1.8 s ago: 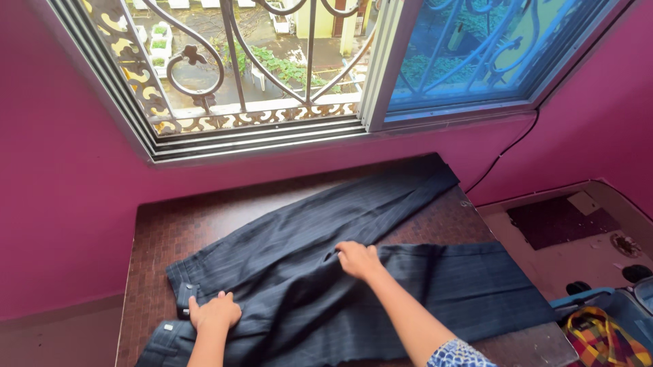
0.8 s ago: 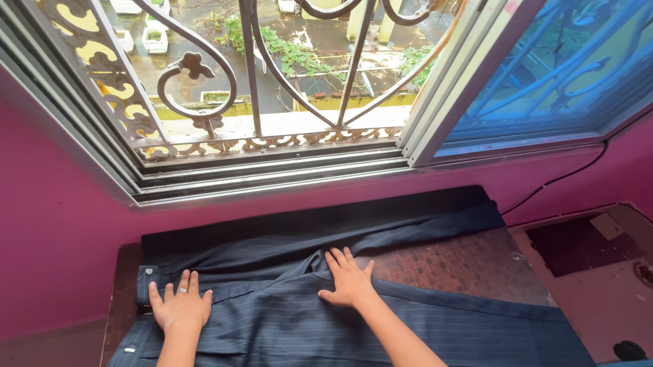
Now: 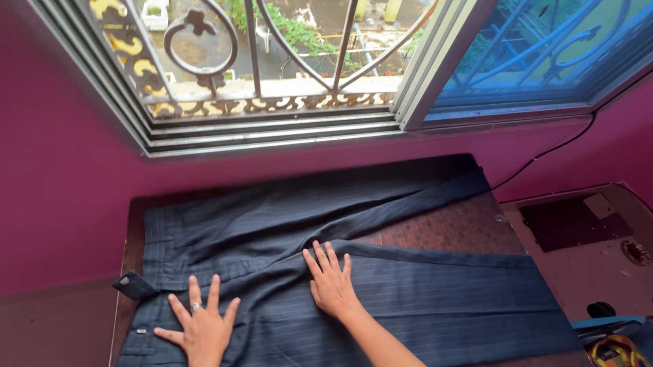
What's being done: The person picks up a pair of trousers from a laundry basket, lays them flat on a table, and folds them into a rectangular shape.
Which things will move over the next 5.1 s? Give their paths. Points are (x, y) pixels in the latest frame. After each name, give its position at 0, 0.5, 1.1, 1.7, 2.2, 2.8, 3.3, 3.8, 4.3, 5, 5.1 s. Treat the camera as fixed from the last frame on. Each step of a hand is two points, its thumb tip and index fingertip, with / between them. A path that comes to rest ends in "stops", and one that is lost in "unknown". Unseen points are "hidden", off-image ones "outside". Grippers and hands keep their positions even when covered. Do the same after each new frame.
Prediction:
navy pinstriped trousers: (316, 265) (303, 274) (305, 275) (312, 278) (316, 275) (321, 268) (324, 270) (324, 268) (321, 266) (332, 262) (334, 264)
left hand: (235, 298)/(216, 276) (200, 300)/(185, 277) (211, 294)/(196, 277) (233, 278)/(214, 259) (232, 275)/(214, 254) (233, 275)/(212, 249) (232, 278)/(211, 252) (229, 281)/(203, 255) (229, 279)/(206, 253) (228, 298)/(210, 276) (230, 315)/(213, 293)
right hand: (313, 283)/(307, 251) (321, 301)/(329, 265) (354, 255)/(352, 236) (402, 260)/(398, 253) (356, 251)/(373, 220) (398, 225)/(419, 203) (436, 226)/(481, 236) (435, 231)/(462, 213) (379, 211)/(399, 190) (376, 256)/(387, 238) (380, 274)/(394, 251)

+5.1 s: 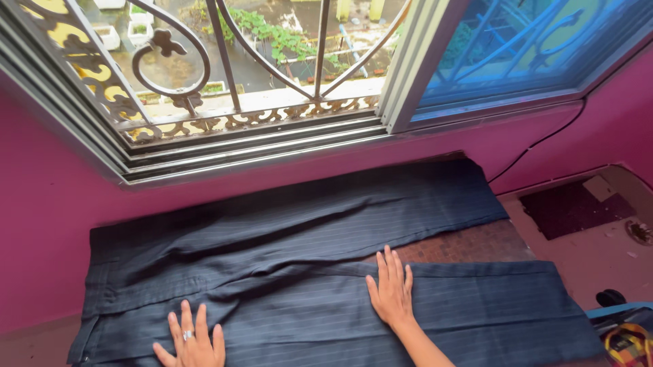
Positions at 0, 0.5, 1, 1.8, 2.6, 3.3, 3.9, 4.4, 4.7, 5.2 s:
navy pinstriped trousers: (321, 270) (313, 280) (325, 291) (320, 285) (314, 306) (309, 306) (286, 258) (284, 231) (287, 230) (297, 288)
left hand: (219, 328)/(201, 306) outside/(208, 358) outside outside outside outside (103, 265)/(104, 256) (159, 218)/(142, 211) (235, 241)/(211, 223) (238, 328)/(209, 304)
right hand: (368, 278)/(381, 254) (396, 331)/(404, 301) outside/(389, 339) outside/(402, 352) (455, 331)/(451, 326) (473, 276)/(477, 266) (456, 203)/(454, 201) (402, 181)/(412, 163) (356, 240)/(364, 208) (358, 306)/(368, 263)

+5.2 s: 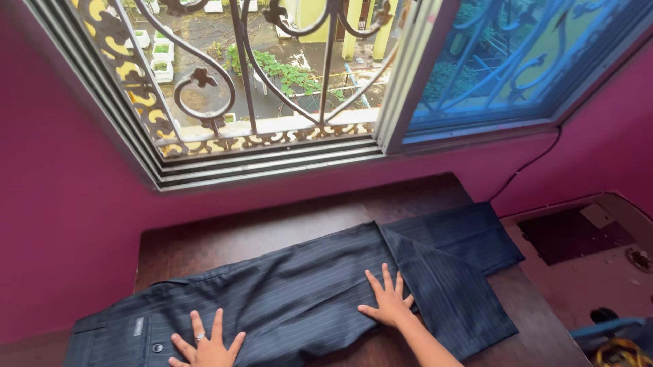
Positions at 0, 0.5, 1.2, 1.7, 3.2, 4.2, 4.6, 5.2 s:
navy pinstriped trousers: (301, 296) (299, 331) (309, 315) (318, 310) (322, 309) (311, 312) (308, 318) (308, 328)
left hand: (244, 334)/(218, 311) (237, 360)/(234, 325) (257, 355)/(249, 335) (331, 350)/(307, 319) outside/(310, 337) outside/(291, 350) outside/(282, 365) outside
right hand: (359, 312)/(367, 272) (414, 320)/(427, 326) (489, 250)/(497, 239) (509, 261)/(522, 260) (517, 273)/(514, 273) (514, 259)/(523, 255) (468, 284)/(479, 264) outside/(347, 333)

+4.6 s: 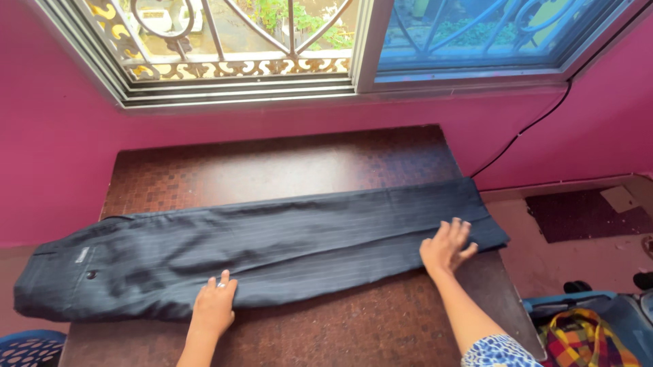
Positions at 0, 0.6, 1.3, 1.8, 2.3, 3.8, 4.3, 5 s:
navy pinstriped trousers: (260, 248) (249, 253) (252, 256) (251, 259) (251, 256) (251, 261) (278, 253) (289, 249)
left hand: (224, 310)/(231, 285) (189, 304)/(191, 289) (186, 316)/(185, 313) (179, 341)/(185, 323) (192, 327)/(195, 336) (206, 323)/(192, 296) (250, 310)/(245, 284) unknown
right hand: (431, 240)/(446, 222) (275, 294)/(288, 263) (304, 286)/(297, 272) (309, 293)/(297, 275) (312, 290)/(304, 272) (316, 289)/(329, 261) (364, 276)/(372, 248) (239, 278)/(238, 251)

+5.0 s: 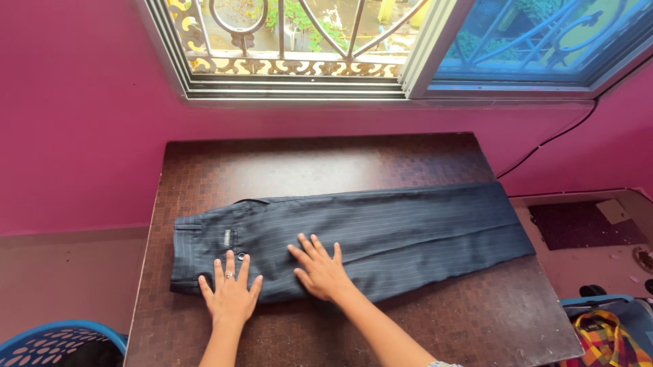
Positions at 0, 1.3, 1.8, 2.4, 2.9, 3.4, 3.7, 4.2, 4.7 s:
navy pinstriped trousers: (342, 245) (332, 240) (331, 241) (342, 237) (364, 233) (381, 244) (383, 249) (385, 248) (380, 240)
right hand: (296, 271)/(292, 245) (243, 262)/(255, 235) (245, 261)/(257, 232) (290, 226)/(286, 219) (323, 204)/(290, 213) (337, 250)/(336, 241) (334, 258)/(342, 240) (312, 253)/(319, 223) (308, 247)/(315, 218)

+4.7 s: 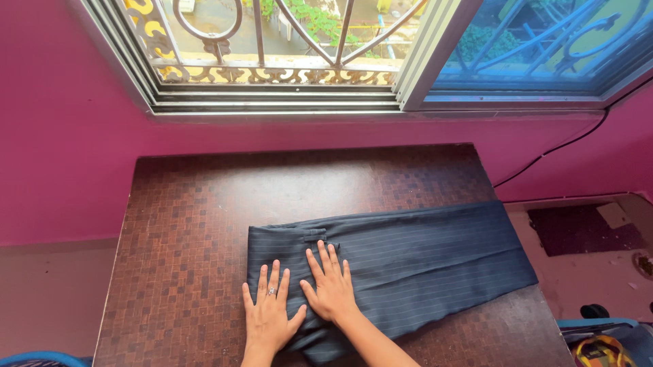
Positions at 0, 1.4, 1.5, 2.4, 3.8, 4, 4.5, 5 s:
navy pinstriped trousers: (383, 275) (376, 257) (380, 258) (339, 267) (354, 268) (350, 263) (344, 254) (335, 252)
left hand: (304, 307)/(287, 267) (245, 288)/(231, 278) (252, 284)/(240, 273) (211, 291)/(209, 269) (280, 314)/(261, 274) (273, 308)/(259, 281) (282, 281)/(267, 239) (275, 282)/(263, 252)
right hand: (303, 283)/(310, 248) (302, 277)/(325, 245) (303, 278)/(328, 250) (233, 262)/(217, 283) (290, 268)/(302, 258) (290, 260)/(309, 233) (276, 255)/(279, 226) (276, 317)/(281, 276)

